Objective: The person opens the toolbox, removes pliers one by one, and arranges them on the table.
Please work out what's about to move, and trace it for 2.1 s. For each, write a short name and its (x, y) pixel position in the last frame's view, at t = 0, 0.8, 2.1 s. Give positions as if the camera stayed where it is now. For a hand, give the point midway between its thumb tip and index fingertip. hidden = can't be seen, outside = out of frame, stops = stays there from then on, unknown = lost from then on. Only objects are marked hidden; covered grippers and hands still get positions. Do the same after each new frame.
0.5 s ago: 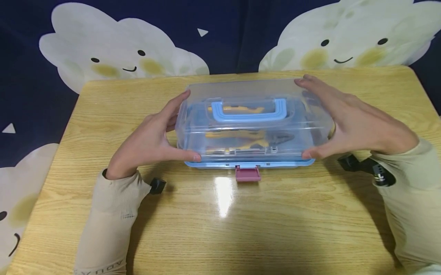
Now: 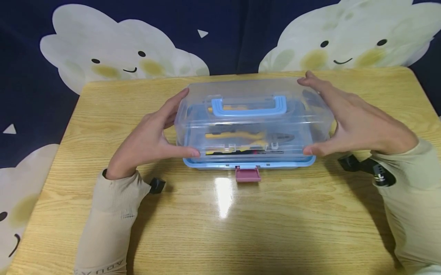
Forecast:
left hand: (195, 121) (191, 113) (191, 106)
right hand: (303, 117) (307, 112) (313, 114)

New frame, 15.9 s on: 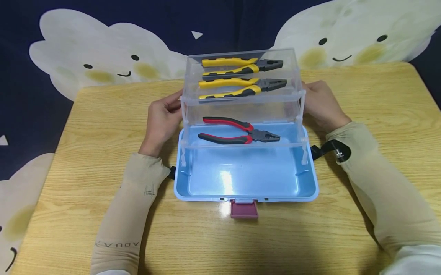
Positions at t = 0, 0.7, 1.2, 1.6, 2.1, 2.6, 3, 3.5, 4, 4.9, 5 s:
left hand: (190, 96) (190, 98) (190, 99) (190, 99) (180, 107) (183, 109) (188, 119) (190, 124) (192, 126) stops

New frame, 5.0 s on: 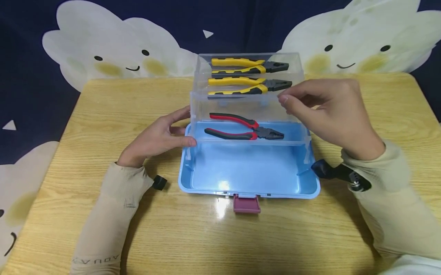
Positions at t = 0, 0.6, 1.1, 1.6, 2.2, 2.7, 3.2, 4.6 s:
red and black pliers: (253, 131) (253, 131) (253, 131) (252, 128) (258, 124) (260, 123) (262, 124) (267, 122)
right hand: (284, 99) (264, 115) (250, 122) (249, 128) (257, 125) (257, 126) (259, 127) (265, 125)

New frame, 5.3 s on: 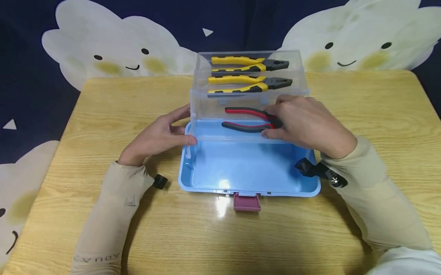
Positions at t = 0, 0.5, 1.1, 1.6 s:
red and black pliers: (267, 121) (267, 121) (265, 117) (269, 107)
right hand: (265, 124) (265, 125) (263, 120) (267, 112)

